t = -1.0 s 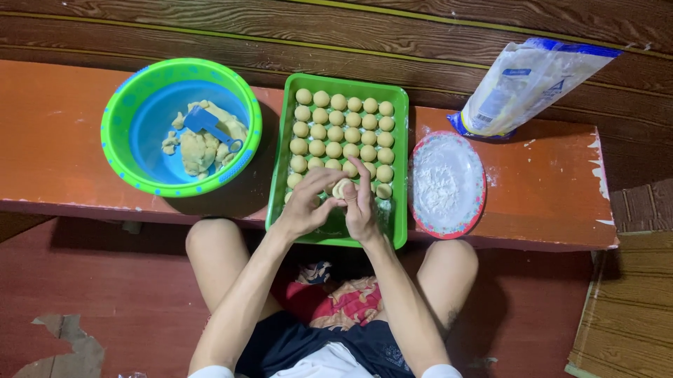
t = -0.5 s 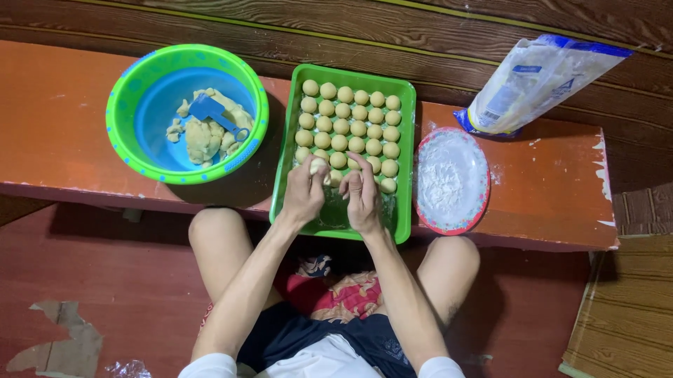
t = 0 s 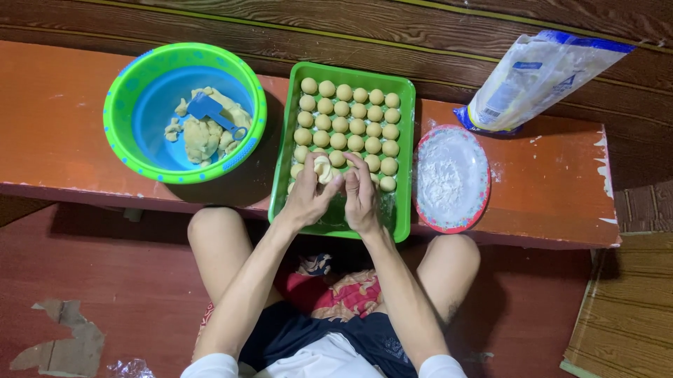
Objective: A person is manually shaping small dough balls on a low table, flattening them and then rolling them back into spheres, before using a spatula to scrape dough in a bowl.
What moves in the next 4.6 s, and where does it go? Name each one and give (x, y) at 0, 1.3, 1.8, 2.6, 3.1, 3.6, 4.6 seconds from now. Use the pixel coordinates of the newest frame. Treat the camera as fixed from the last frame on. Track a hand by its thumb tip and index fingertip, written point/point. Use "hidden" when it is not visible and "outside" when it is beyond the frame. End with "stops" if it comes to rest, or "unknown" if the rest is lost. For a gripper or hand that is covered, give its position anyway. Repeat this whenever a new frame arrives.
small pale dough piece: (323, 169) (349, 174) (350, 175) (352, 176) (333, 174) (354, 174) (340, 180)
left hand: (339, 177)/(330, 166) (333, 180)/(343, 178) (347, 182)/(342, 158) (353, 183)/(357, 164) (319, 165)/(329, 165) (354, 192)/(350, 152) (351, 196)/(353, 161)
right hand: (353, 173)/(343, 154) (341, 176)/(340, 159) (361, 165)/(362, 146) (369, 174)/(367, 131) (321, 185)/(331, 147) (351, 171)/(344, 171) (344, 174)/(328, 183)

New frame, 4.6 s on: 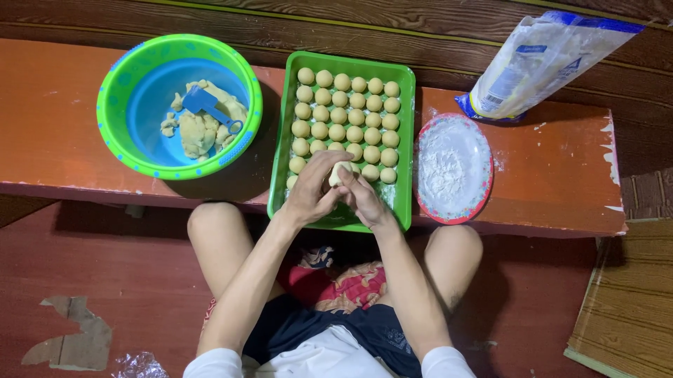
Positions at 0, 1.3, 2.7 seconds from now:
left hand: (350, 189)/(352, 153) (341, 175)/(334, 140) (332, 165)/(341, 158)
right hand: (343, 167)/(328, 176) (352, 163)/(346, 154) (358, 156)/(338, 140)

